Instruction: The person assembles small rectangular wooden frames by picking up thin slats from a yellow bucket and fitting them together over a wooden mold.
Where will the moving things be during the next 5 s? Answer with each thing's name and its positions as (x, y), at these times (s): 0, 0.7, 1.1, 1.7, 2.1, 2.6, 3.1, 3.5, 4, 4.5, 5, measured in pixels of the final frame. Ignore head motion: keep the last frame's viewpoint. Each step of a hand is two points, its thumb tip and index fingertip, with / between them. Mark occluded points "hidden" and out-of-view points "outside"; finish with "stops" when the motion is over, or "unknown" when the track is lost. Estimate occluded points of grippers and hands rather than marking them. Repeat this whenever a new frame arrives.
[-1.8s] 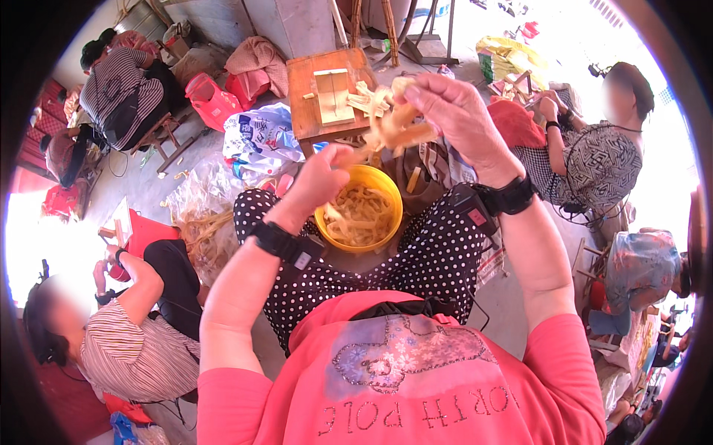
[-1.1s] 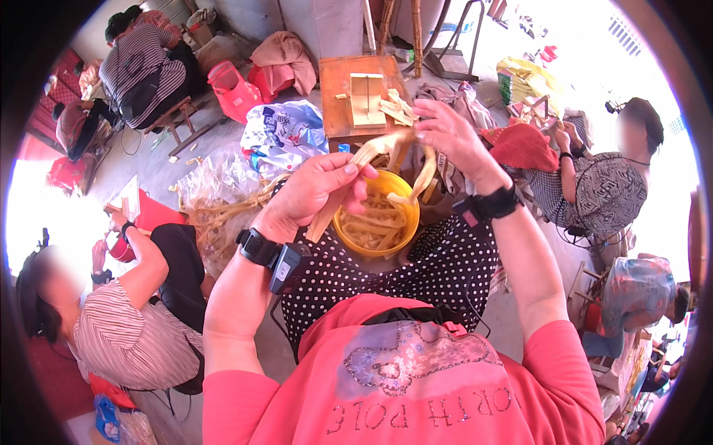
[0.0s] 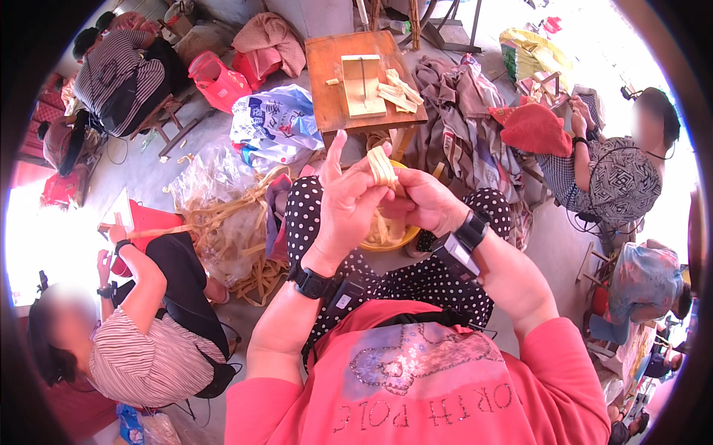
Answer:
long pale yellow strip: (381, 169) (398, 162) (392, 157) (401, 142) (394, 117) (369, 66) (368, 76) (388, 68) (383, 78) (424, 133) (417, 175)
left hand: (381, 193)/(393, 186) (396, 173)/(398, 161) (374, 161)/(370, 154) (391, 144)/(396, 140) (376, 118)/(377, 116) (349, 69)/(351, 70) (350, 79)/(353, 81) (346, 72)/(348, 74) (342, 84)/(343, 85) (351, 133)/(355, 127) (375, 175)/(382, 165)
right hand: (388, 176)/(377, 186) (404, 162)/(404, 164) (408, 161)/(412, 167) (409, 144)/(409, 143) (405, 119)/(404, 125) (380, 67)/(380, 68) (380, 76)/(383, 79) (391, 68)/(393, 70) (386, 80)/(387, 83) (418, 105)/(416, 108) (441, 179)/(441, 186)

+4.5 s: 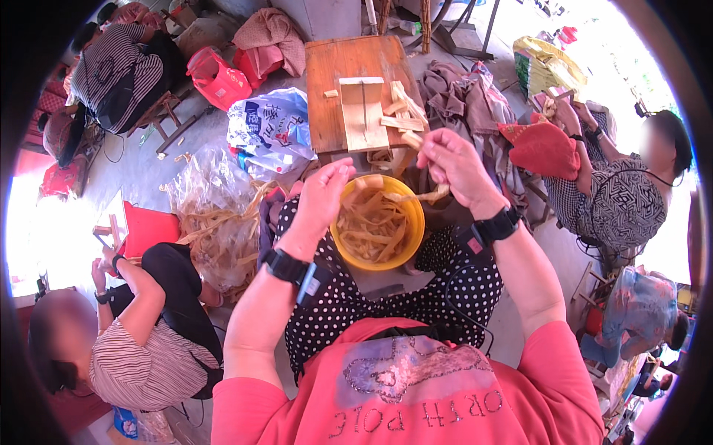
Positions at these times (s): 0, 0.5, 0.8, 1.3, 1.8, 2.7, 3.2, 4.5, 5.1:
long pale yellow strip: (429, 184) (415, 246) (431, 277) (415, 246) (415, 234) (410, 233) (407, 219) (372, 92) (428, 179)
left hand: (346, 173)/(351, 164) (366, 243)/(375, 229) (407, 291)/(416, 280) (413, 279)/(428, 267) (403, 258)/(414, 244) (392, 239)/(386, 229) (399, 239)/(408, 213) (348, 97)/(350, 96) (361, 160)/(371, 167)
right hand: (426, 148)/(424, 150) (441, 254)/(440, 258) (438, 275)/(440, 283) (422, 258)/(415, 283) (433, 240)/(423, 232) (429, 234)/(427, 236) (413, 234)/(420, 227) (388, 96)/(388, 98) (418, 148)/(417, 152)

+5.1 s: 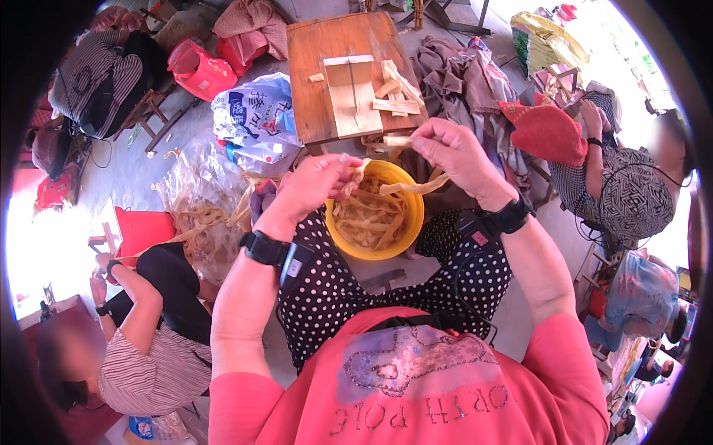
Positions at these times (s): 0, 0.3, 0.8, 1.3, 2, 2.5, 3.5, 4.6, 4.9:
long pale yellow strip: (429, 184) (406, 229) (423, 288) (398, 262) (401, 235) (412, 249) (390, 198) (360, 75) (402, 135)
left hand: (348, 161)/(361, 166) (384, 220)/(390, 210) (401, 304)/(412, 282) (390, 288)/(408, 276) (398, 267)/(408, 246) (402, 253)/(409, 244) (386, 216)/(394, 193) (329, 80)/(332, 79) (338, 106)/(343, 99)
right hand: (416, 147)/(414, 151) (408, 232)/(411, 225) (439, 294)/(433, 280) (416, 252)/(405, 284) (425, 233)/(414, 232) (398, 229)/(408, 229) (400, 209)/(406, 203) (377, 72)/(382, 77) (390, 84)/(389, 100)

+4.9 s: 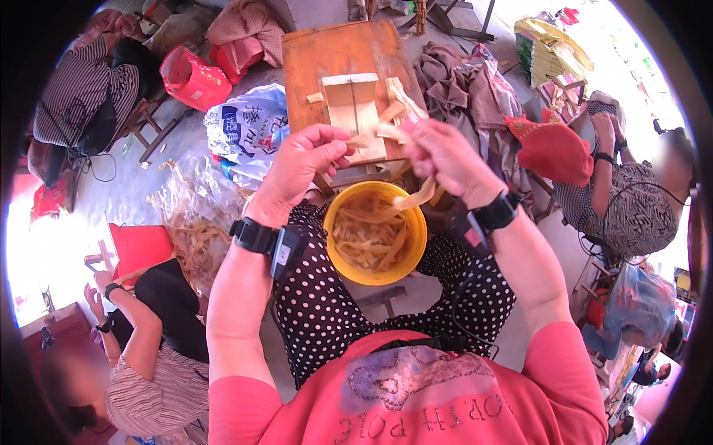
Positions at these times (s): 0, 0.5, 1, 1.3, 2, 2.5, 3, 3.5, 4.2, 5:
long pale yellow strip: (417, 191) (436, 310) (406, 382) (423, 385) (403, 313) (410, 321) (416, 306) (407, 280) (362, 111) (417, 280)
left hand: (342, 153)/(347, 142) (385, 287)/(387, 248) (388, 398)/(399, 375) (419, 402)/(421, 397) (400, 349)/(412, 341) (402, 332)/(407, 324) (369, 311)/(356, 311) (389, 286)/(400, 274) (327, 119)/(332, 118) (392, 283)/(400, 270)
right hand: (405, 128)/(402, 146) (433, 271)/(429, 281) (435, 381)/(434, 372) (431, 381)/(428, 373) (420, 308)/(408, 310) (431, 321)/(427, 320) (445, 297)/(446, 288) (416, 289)/(417, 276) (386, 113)/(384, 112) (434, 269)/(428, 273)

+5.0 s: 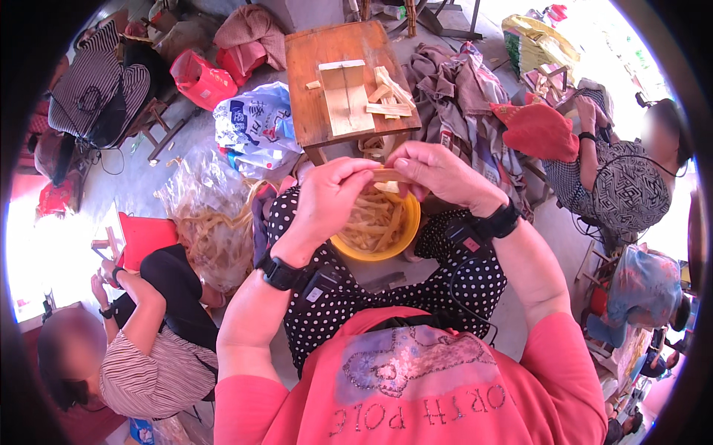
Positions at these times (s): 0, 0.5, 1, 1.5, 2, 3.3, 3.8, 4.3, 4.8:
long pale yellow strip: (388, 178) (399, 229) (387, 217) (370, 193) (383, 203) (365, 180) (362, 151) (345, 87) (395, 115)
left hand: (368, 181)/(374, 173) (393, 243)/(403, 245) (378, 237)/(395, 214) (382, 220)/(385, 197) (381, 220)/(393, 215) (361, 191)/(364, 172) (355, 156)/(360, 150) (321, 92)/(325, 92) (322, 94)/(325, 94)
right hand: (399, 166)/(397, 172) (411, 232)/(409, 225) (387, 222)/(381, 238) (392, 186)/(381, 184) (395, 195)/(401, 193) (381, 189)/(385, 183) (369, 158)/(375, 156) (361, 90)/(364, 92) (376, 80)/(379, 88)

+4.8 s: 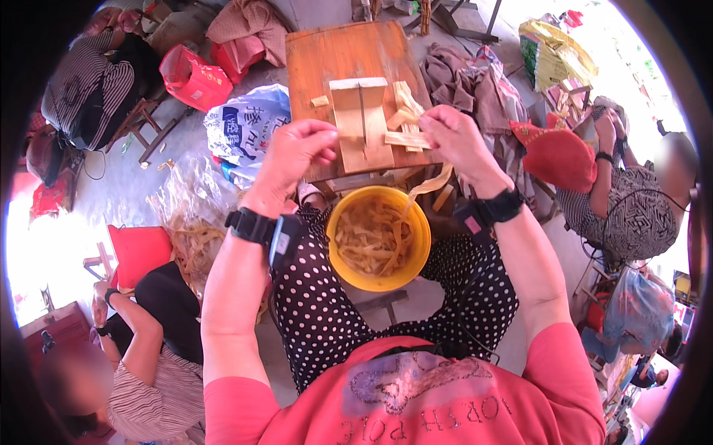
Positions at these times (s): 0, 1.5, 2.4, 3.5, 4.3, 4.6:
long pale yellow strip: (435, 180) (449, 363) (428, 306) (415, 291) (408, 296) (414, 279)
left hand: (335, 139)/(339, 137) (426, 385)/(437, 362) (429, 343)/(445, 329) (416, 311)/(414, 308) (408, 308)/(416, 292) (403, 286)/(408, 277)
right hand: (414, 127)/(414, 137) (461, 373)/(458, 362) (438, 303)/(422, 302) (423, 287)/(418, 291) (418, 315)/(430, 307) (424, 287)/(435, 282)

